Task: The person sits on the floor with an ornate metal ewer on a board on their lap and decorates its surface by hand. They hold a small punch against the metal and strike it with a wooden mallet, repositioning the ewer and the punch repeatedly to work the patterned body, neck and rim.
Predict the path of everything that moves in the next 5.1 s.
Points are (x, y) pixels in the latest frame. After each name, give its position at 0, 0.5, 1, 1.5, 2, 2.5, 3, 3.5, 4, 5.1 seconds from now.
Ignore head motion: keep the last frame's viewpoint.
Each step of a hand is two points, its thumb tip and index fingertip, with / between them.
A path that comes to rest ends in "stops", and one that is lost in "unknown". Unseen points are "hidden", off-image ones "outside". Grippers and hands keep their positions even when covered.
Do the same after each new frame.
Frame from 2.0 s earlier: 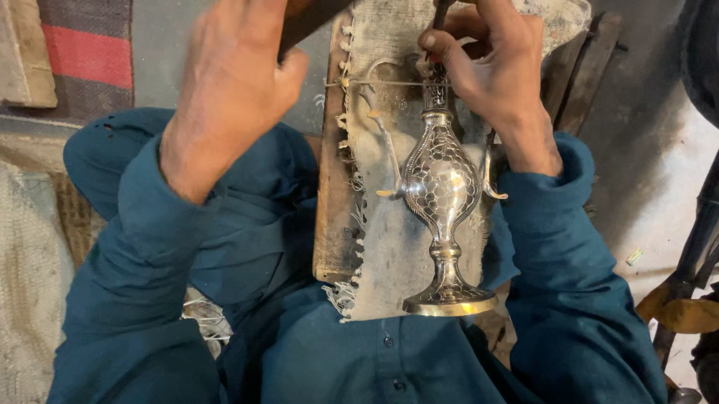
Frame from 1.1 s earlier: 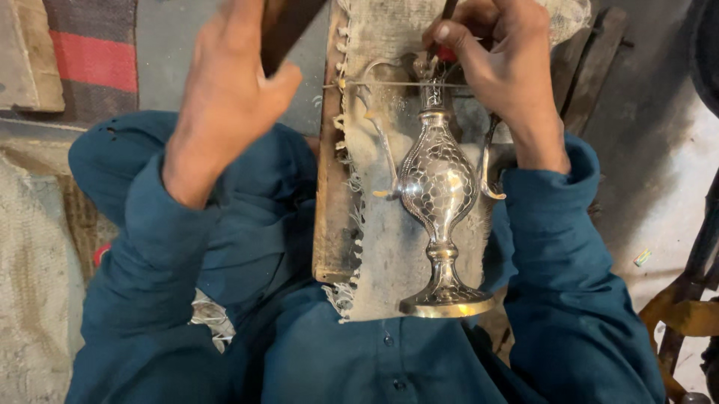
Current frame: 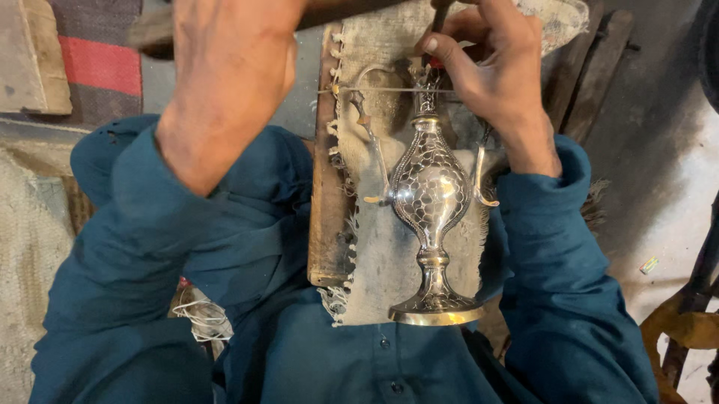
wooden mallet stick: (299, 14) (306, 5) (313, 10) (314, 2) outside (310, 20) (319, 10) (327, 11) (327, 18) (340, 27)
small metal punch: (436, 25) (440, 17) (447, 24) (443, 20) (441, 20) (448, 26) (447, 24) (449, 22) (451, 23) (463, 34)
right hand: (436, 39)/outside (439, 36)/outside (442, 43)/(458, 11) (435, 40)/(454, 1) (432, 38)/(445, 1) (445, 45)/(459, 9) (444, 41)/(452, 19) (444, 38)/(460, 10) (452, 43)/(458, 2) (454, 47)/(466, 22)

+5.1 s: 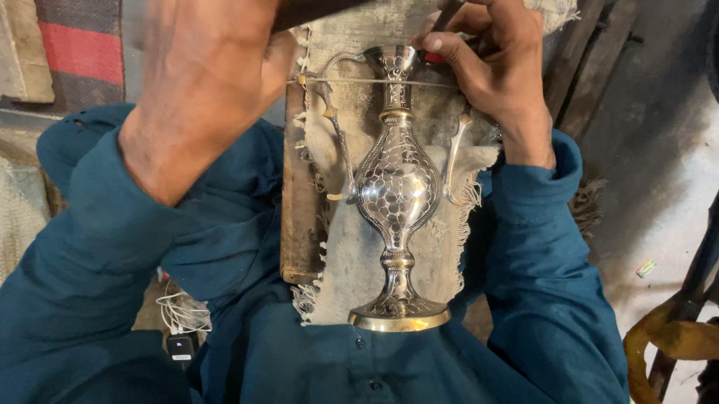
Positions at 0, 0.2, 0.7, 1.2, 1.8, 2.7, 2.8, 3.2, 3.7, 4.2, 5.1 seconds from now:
wooden mallet stick: (306, 11) (303, 8) (311, 8) outside (259, 15) (276, 43) (281, 39) (292, 20) (251, 24) (287, 18) outside
small metal punch: (443, 22) (441, 23) (438, 29) (436, 34) (486, 5) (407, 8) (407, 8) (403, 11) (406, 12) (405, 9) (403, 0)
left hand: (256, 35)/outside (256, 29)/outside (248, 27)/outside (247, 35)/outside (256, 83)/outside (273, 104)/(255, 47) (274, 99)/(255, 24) (265, 77)/outside (267, 47)/outside (261, 53)/outside (262, 45)/outside
right hand: (434, 36)/(446, 10) (429, 35)/(448, 4) (438, 37)/(445, 4) (438, 38)/(439, 17) (492, 4)/outside (411, 24)/(412, 14) (408, 25)/(415, 18) (416, 30)/(416, 5) (410, 30)/(417, 19) (412, 27)/(420, 11) (413, 24)/outside

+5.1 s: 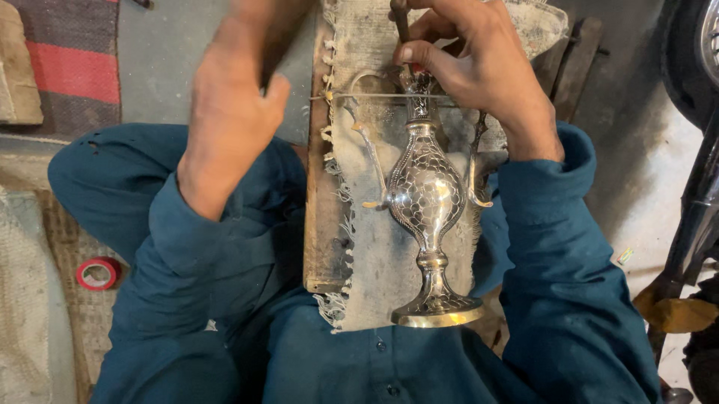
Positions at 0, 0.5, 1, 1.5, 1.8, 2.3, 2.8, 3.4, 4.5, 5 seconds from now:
wooden mallet stick: (281, 28) (297, 32) (259, 57) (282, 38) (256, 30) (283, 27) (294, 20) (272, 20) (303, 14) (277, 16)
left hand: (272, 70)/(266, 2) (253, 84)/(265, 5) (286, 110)/(259, 44) (239, 91)/(255, 8) (259, 77)/outside (256, 71)/outside (259, 69)/(264, 7) (258, 59)/outside (255, 59)/outside (261, 61)/outside
right hand: (411, 49)/(404, 3) (405, 53)/(403, 3) (414, 53)/(416, 24) (409, 49)/(408, 6) (409, 58)/(416, 5) (413, 53)/(415, 14) (416, 53)/(416, 6) (416, 50)/(414, 12) (410, 60)/(416, 22) (412, 52)/(424, 8)

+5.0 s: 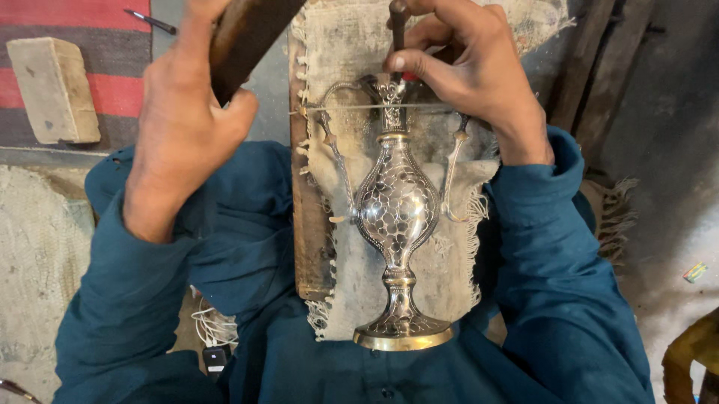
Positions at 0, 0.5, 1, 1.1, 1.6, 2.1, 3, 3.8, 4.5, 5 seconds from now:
wooden mallet stick: (249, 39) (278, 45) (240, 39) (269, 37) (233, 36) (240, 48) (296, 38) (286, 45) (293, 38) (268, 32)
small metal punch: (398, 37) (400, 40) (398, 37) (399, 37) (397, 42) (410, 36) (408, 49) (408, 46) (410, 47) (408, 52)
left hand: (242, 82)/outside (231, 78)/(242, 24) (232, 68)/(228, 10) (235, 69)/(235, 16) (232, 67)/(227, 9) (239, 84)/(223, 5) (239, 75)/(253, 5) (227, 84)/(245, 21) (231, 66)/(243, 2) (234, 72)/(238, 3)
right hand: (402, 56)/(405, 11) (398, 58)/(414, 47) (402, 59)/(404, 17) (399, 59)/(405, 13) (401, 58)/(400, 18) (411, 65)/(412, 38) (407, 70)/(416, 26) (411, 72)/(421, 57) (413, 66)/(416, 26) (411, 68)/(412, 24)

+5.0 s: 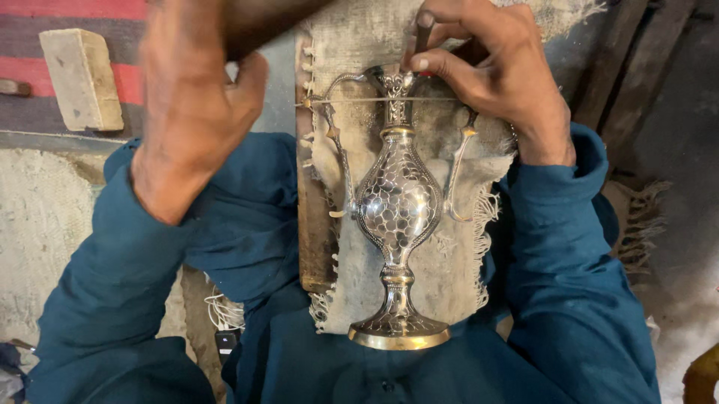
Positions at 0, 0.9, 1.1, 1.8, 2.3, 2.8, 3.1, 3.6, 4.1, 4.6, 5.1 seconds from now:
ornate two-handled metal ewer: (397, 202) (397, 202) (410, 204) (419, 160) (416, 145) (442, 119) (454, 46) (358, 125) (421, 170) stops
wooden mallet stick: (267, 20) (276, 254) (276, 305) stops
small metal punch: (421, 42) (561, 257) (485, 299) (480, 274) (578, 61) (499, 306) (472, 322) (469, 310) (489, 363) (549, 87) (574, 94)
thin string cord: (363, 100) (363, 100) (363, 100) (363, 100) (462, 49) (407, 232) (386, 255) (376, 256) (346, 275) (393, 138) (398, 122)
left hand: (243, 62)/outside (277, 237)/(289, 189) (297, 137)/(304, 92) outside outside (357, 2)/outside (334, 42)/(353, 37) (267, 216)/(267, 200) (400, 337)/(426, 313) (293, 146)/(292, 137) (313, 71)/(315, 37)
right hand: (425, 58)/(426, 12) (557, 253)/(547, 246) (465, 296)/(474, 270) (476, 266)/(462, 239) (522, 51)/(527, 19) (455, 298)/(472, 289) (452, 320)/(440, 298) (460, 316)/(434, 282) (496, 371)/(476, 360) (511, 72)/(522, 47) (536, 21)/(533, 22)

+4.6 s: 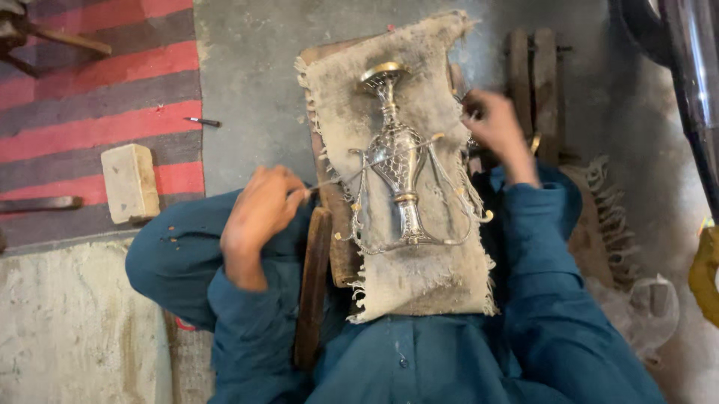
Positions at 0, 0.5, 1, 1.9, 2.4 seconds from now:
small metal punch: (472, 109) (488, 107) (494, 143) hidden hidden
thin string cord: (376, 163) (376, 146) (432, 145) (378, 135) (375, 134)
left hand: (304, 189)/(301, 186) (313, 127)/(311, 107) (410, 137)/(403, 130) (396, 88)/(398, 74) (394, 83)/(382, 74)
right hand: (444, 106)/(445, 91) (446, 72)/(445, 75) (498, 93)/(487, 99) (404, 92)/(401, 60) (437, 119)/(445, 105)

